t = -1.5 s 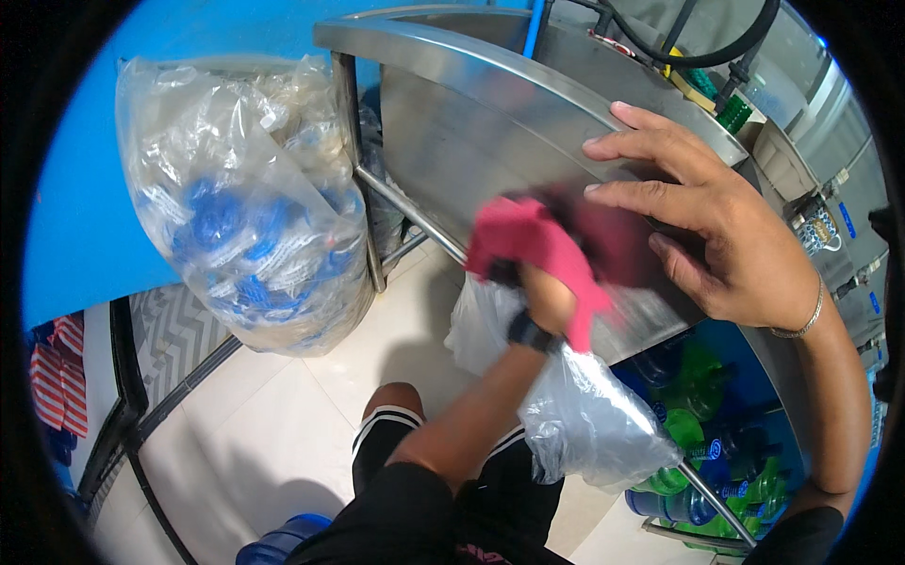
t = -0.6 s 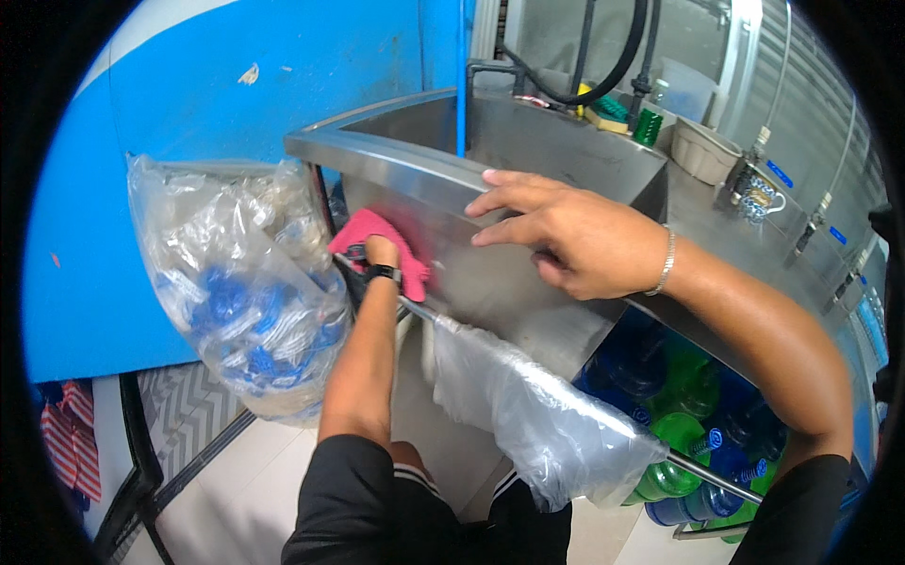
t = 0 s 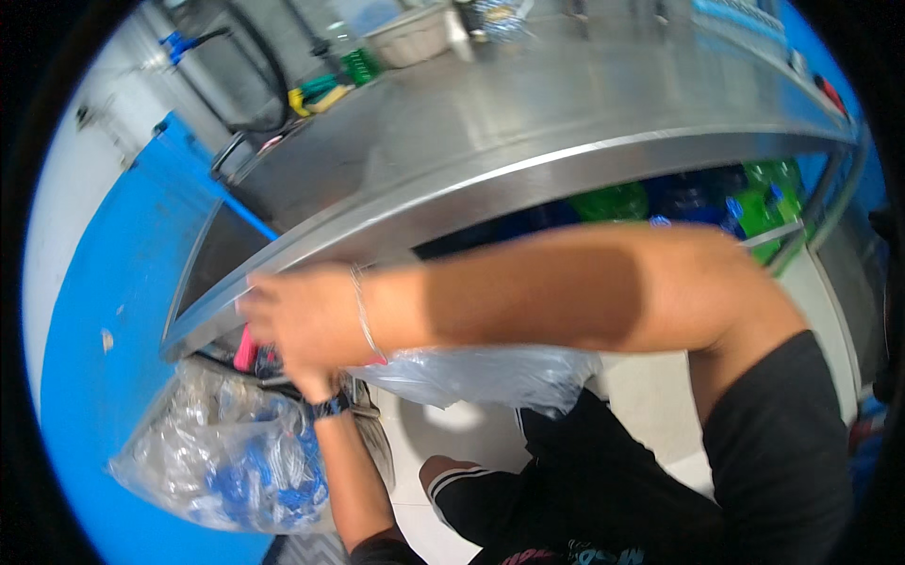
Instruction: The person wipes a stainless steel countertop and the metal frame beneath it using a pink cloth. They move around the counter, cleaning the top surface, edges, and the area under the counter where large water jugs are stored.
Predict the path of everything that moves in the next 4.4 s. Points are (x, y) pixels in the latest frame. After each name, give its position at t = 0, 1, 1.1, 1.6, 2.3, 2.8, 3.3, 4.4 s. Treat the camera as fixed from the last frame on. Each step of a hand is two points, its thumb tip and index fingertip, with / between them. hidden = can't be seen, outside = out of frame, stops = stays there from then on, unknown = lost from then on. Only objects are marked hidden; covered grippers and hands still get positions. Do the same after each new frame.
pink cloth: (250, 349) (420, 299) (429, 272) (424, 287) (424, 295) (443, 281) (454, 296) hidden
left hand: (297, 328)/(301, 318) (249, 193)/(261, 173) (252, 191)/(266, 175) (270, 189)/(282, 173) (279, 187)/(293, 178) (282, 187)/(294, 178) (281, 186)/(291, 183) (284, 193)/(295, 191)
right hand: (322, 360)/(302, 354) (391, 214)/(381, 205) (394, 199)/(387, 191) (393, 216)/(390, 204) (384, 239)/(377, 230) (411, 208)/(406, 193) (427, 257)/(422, 247) (477, 175)/(475, 167)

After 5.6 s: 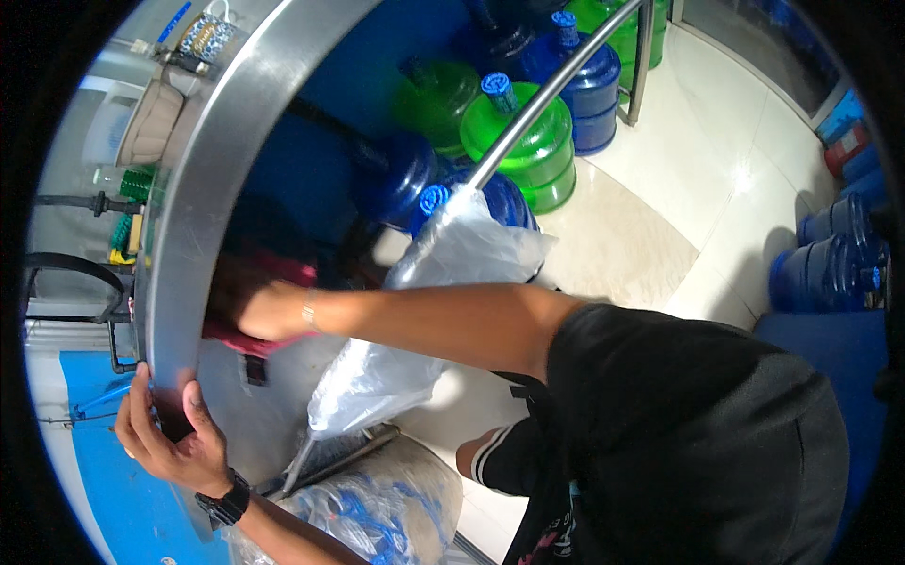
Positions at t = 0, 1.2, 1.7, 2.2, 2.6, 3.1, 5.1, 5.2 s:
pink cloth: (259, 314) (347, 267) (323, 248) (195, 145) (200, 194) (292, 39) (305, 154) (336, 124)
left hand: (183, 378)/(138, 365) (213, 375)/(158, 365) (222, 372)/(163, 359) (189, 375)/(174, 368) (184, 354)/(188, 359) (202, 363)/(231, 380) (202, 342)/(211, 356) (201, 331)/(208, 346)
right hand: (202, 304)/(193, 282) (270, 229)/(272, 218) (298, 226)/(299, 215) (244, 160)/(165, 163) (203, 235)/(184, 221) (274, 49)/(273, 28) (319, 182)/(301, 172) (346, 159)/(327, 156)

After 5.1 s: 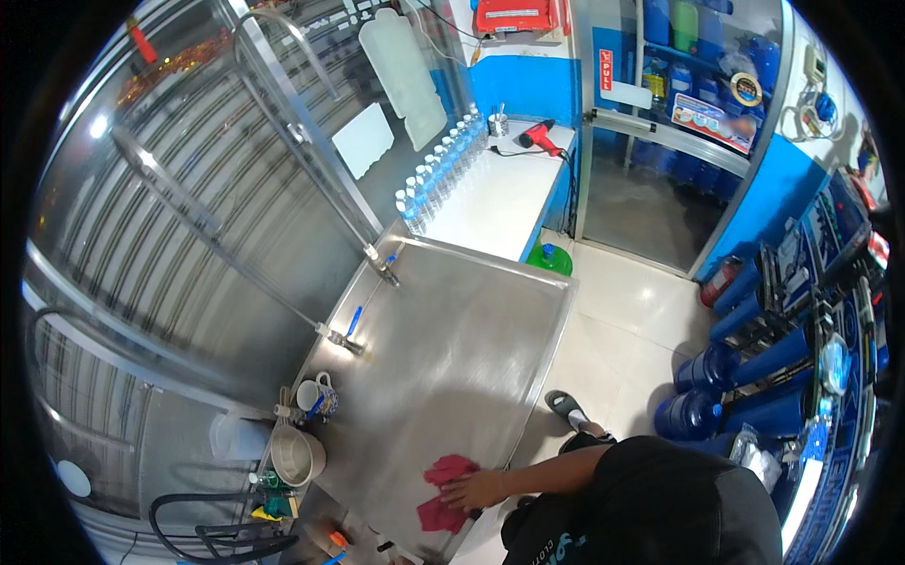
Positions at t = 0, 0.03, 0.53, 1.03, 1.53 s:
pink cloth: (448, 492) (456, 480) (479, 274) (428, 260) (510, 358)
left hand: (401, 554)/(394, 558) (403, 551)/(395, 555) (500, 422)/(472, 427) (509, 430)/(482, 433) (502, 417)/(477, 423)
right hand: (466, 505)/(446, 496) (473, 498)/(454, 490) (475, 279)/(468, 262) (409, 271)/(406, 259) (534, 378)/(516, 379)

